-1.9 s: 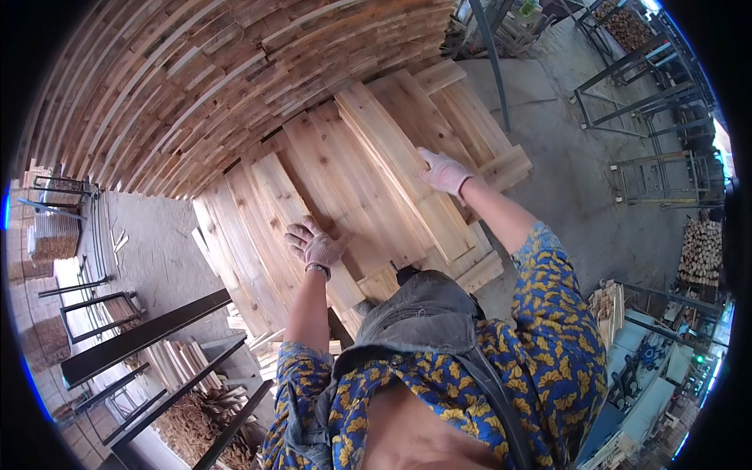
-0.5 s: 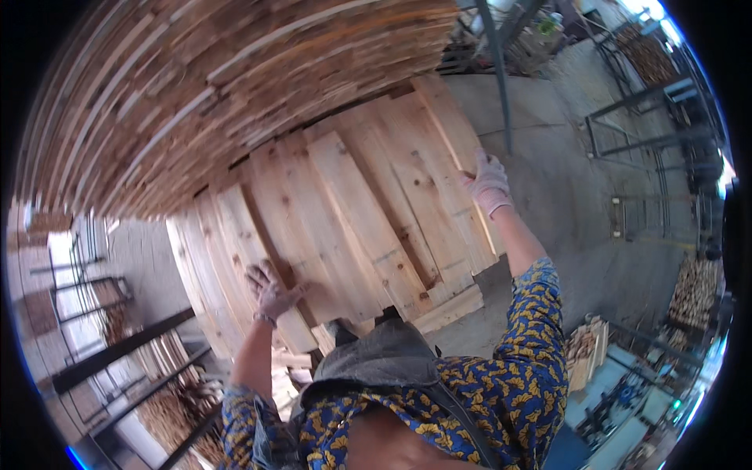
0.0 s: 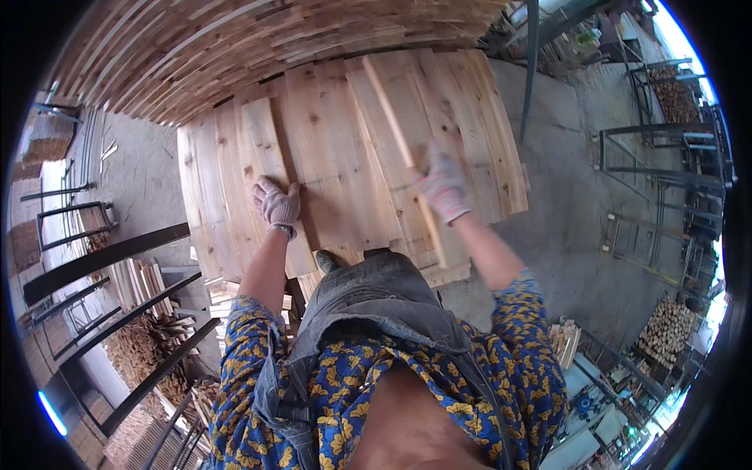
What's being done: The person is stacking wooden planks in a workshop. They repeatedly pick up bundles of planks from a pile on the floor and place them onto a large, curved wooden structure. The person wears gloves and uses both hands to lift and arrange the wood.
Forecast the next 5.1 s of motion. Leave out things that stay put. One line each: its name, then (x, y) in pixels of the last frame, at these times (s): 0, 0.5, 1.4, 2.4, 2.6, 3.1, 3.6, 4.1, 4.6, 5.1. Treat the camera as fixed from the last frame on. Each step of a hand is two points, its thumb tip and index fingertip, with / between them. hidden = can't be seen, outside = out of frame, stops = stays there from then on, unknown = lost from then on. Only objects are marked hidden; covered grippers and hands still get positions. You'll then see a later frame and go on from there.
knotty wooden plank: (275, 188) (248, 223) (253, 293) (189, 218) (212, 190) (247, 114) (247, 107) (261, 103) (239, 101) (239, 101)
wooden plank: (408, 159) (435, 158) (430, 225) (413, 161) (406, 160) (411, 174) (398, 64) stops
wooden plank: (388, 159) (423, 181) (429, 232) (415, 175) (406, 176) (411, 188) (423, 183) (423, 183) (362, 150) (230, 187)
left hand: (296, 185)/(258, 178) (246, 217)/(238, 203) (250, 287)/(252, 289) (232, 223)/(185, 215) (245, 197)/(204, 163) (268, 128)/(249, 94) (257, 127)/(240, 91) (248, 126)/(225, 102) (313, 241)/(288, 226) (281, 334)/(285, 339)
right hand: (409, 174)/(433, 143) (423, 163)/(451, 146) (446, 208)/(439, 204) (440, 197)/(438, 150) (435, 196)/(431, 150) (438, 212)/(433, 165) (427, 77)/(400, 54) (389, 151)/(386, 115) (403, 187)/(389, 147) (246, 190)/(231, 170)

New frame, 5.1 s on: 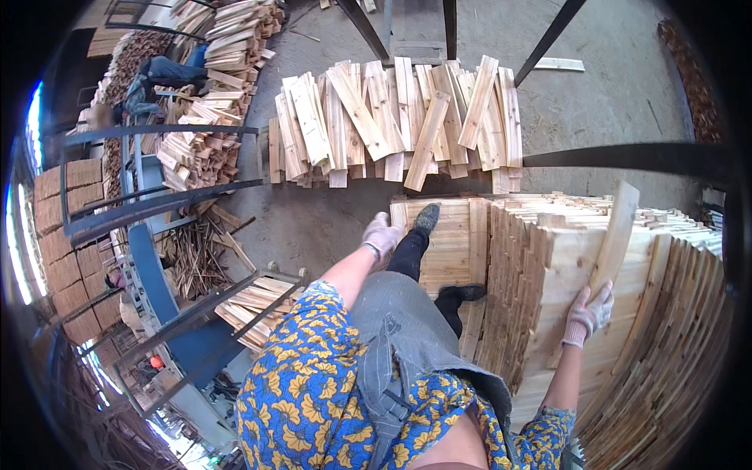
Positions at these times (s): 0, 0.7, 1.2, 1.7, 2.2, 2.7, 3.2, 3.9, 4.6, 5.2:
wooden plank: (602, 270) hidden hidden hidden (606, 269) (576, 376) (544, 393) (520, 403) (515, 409) hidden
light wooden plank: (358, 112) (357, 113) (356, 115) (366, 126) (492, 174) (548, 353) (546, 310) (548, 306) (557, 307) hidden
left hand: (401, 229)/(385, 219) (388, 153)/(371, 159) (389, 143)/(356, 145) (386, 151)/(370, 148) (436, 266)/(421, 211) (518, 294)/(570, 305) (526, 319)/(566, 313) (531, 312)/(569, 305) (427, 260)/(408, 238) (310, 193)/(317, 207)
right hand: (591, 289)/(614, 283) (601, 276)/(622, 266) (604, 294)/(626, 287) (606, 311)/(629, 305) (588, 296)/(612, 292) (548, 392)/(571, 388) (526, 396)/(552, 395) (501, 426)/(528, 415) (477, 350)/(494, 336) (446, 214)/(444, 227)

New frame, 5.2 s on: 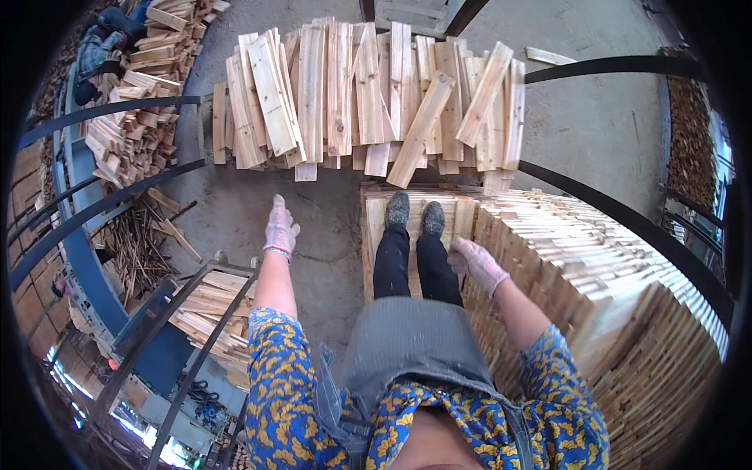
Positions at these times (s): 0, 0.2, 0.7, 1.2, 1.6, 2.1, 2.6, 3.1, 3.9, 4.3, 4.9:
bundle of wooden planks: (327, 92) (327, 92) (329, 120) (332, 107) (339, 100) (347, 107) (349, 99) (378, 145) (441, 193) (528, 296) (554, 433)
pale plank with grey streak: (271, 94) (271, 94) (281, 110) (310, 98) (315, 97) (324, 107) (339, 104) (365, 162) (414, 239) (510, 348) (533, 446)
left hand: (277, 195)/(283, 206) (267, 157)/(273, 171) (266, 142)/(272, 144) (311, 132)/(317, 139) (345, 138)/(344, 144) (309, 100)/(310, 105) (329, 105)/(327, 107) (341, 148)/(348, 147) (387, 207)/(406, 201) (508, 338)/(514, 301) (558, 450)/(554, 433)
right hand: (457, 238)/(449, 248) (410, 170)/(411, 184) (342, 128)/(339, 143) (371, 119)/(358, 130) (396, 114)/(399, 116) (370, 88)/(382, 86) (381, 99)/(378, 101) (418, 160)/(407, 163) (495, 227)/(464, 200) (569, 348)/(549, 317) (532, 463)/(536, 443)

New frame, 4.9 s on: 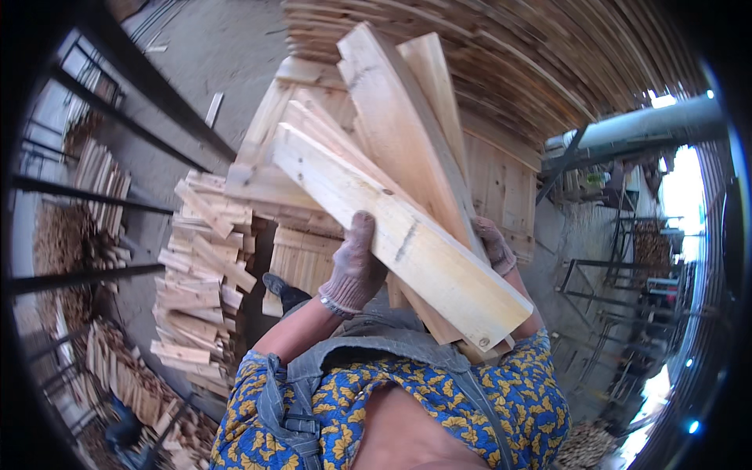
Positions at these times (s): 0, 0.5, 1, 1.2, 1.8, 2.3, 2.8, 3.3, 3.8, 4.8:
bundle of wooden planks: (399, 194) (461, 188) (470, 186) (474, 188) stops
pale plank with grey streak: (402, 235) (450, 187) (399, 171) (399, 171) (384, 156) (323, 136) stops
left hand: (356, 214)/(383, 201) (450, 176)/(429, 170) (349, 138)/(340, 130) (321, 134)/(314, 124) (288, 159)/(257, 136) (271, 157)/(250, 136) (265, 156)/(246, 136) (260, 139)/(249, 119) (258, 136)/(251, 116) (295, 166)/(267, 131)
right hand: (470, 220)/(443, 211) (487, 196)/(504, 185) (485, 189)/(505, 177) (424, 175)/(453, 150) (367, 154)/(390, 134) (370, 153)/(397, 135) (337, 145)/(361, 137) (327, 137)/(356, 124) (327, 143)/(358, 128) (434, 193)/(459, 166)

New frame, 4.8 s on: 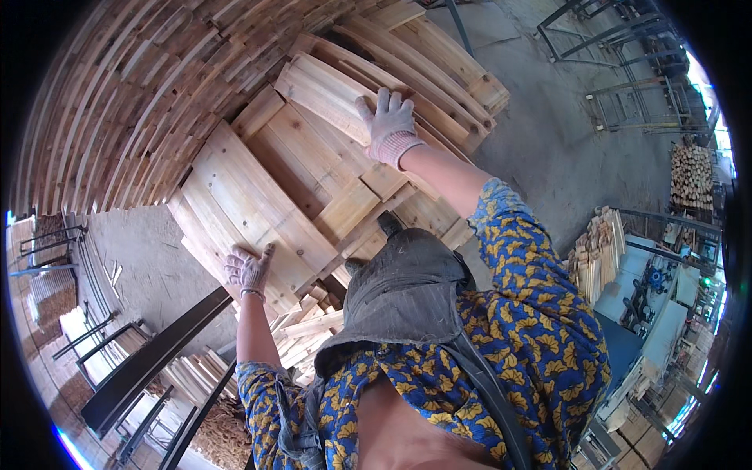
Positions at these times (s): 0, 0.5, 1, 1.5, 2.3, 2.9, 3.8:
bundle of wooden planks: (394, 106) (387, 103) (387, 103) (399, 97) (408, 87) (403, 92) (399, 88)
right hand: (371, 142)/(361, 100) (321, 170)/(317, 131) (309, 153)/(318, 129) (416, 154)/(414, 117) (350, 158)/(352, 124) (400, 104)/(405, 68) (387, 102)/(393, 71)

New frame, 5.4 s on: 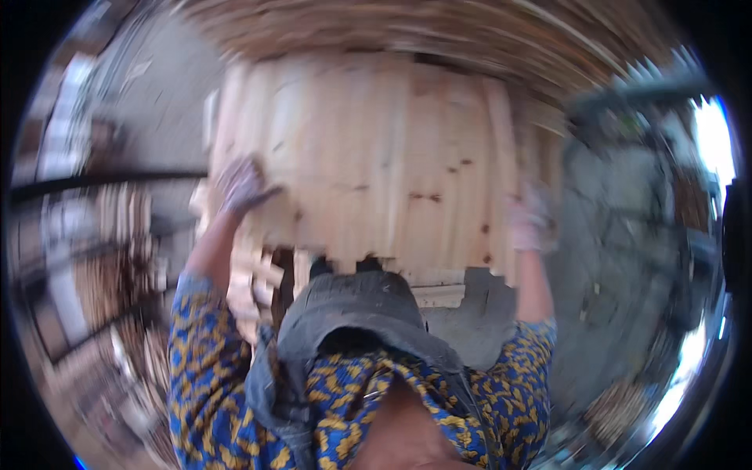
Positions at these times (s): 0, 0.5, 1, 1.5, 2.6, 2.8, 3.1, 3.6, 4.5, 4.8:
small bundle of wooden planks: hidden hidden (224, 298) (224, 298) (241, 298) (239, 298) (240, 306) (240, 320) (145, 310) (230, 243)
left hand: (287, 185)/(259, 168) (292, 184)/(254, 153) (298, 253)/(284, 230) (243, 327)/(252, 335) (241, 304)/(248, 316) (237, 299)/(248, 315) (246, 310)/(263, 307) (246, 320)/(261, 316) (166, 341)/(171, 311) (222, 281)/(231, 257)
right hand: (504, 197)/(514, 182) (536, 175)/(544, 165) (331, 283)/(318, 261) (258, 293)/(266, 285) (239, 300)/(244, 289) (238, 298)/(243, 291) (246, 298)/(252, 290) (239, 311)/(250, 298) (185, 365)/(157, 294) (258, 328)/(263, 225)

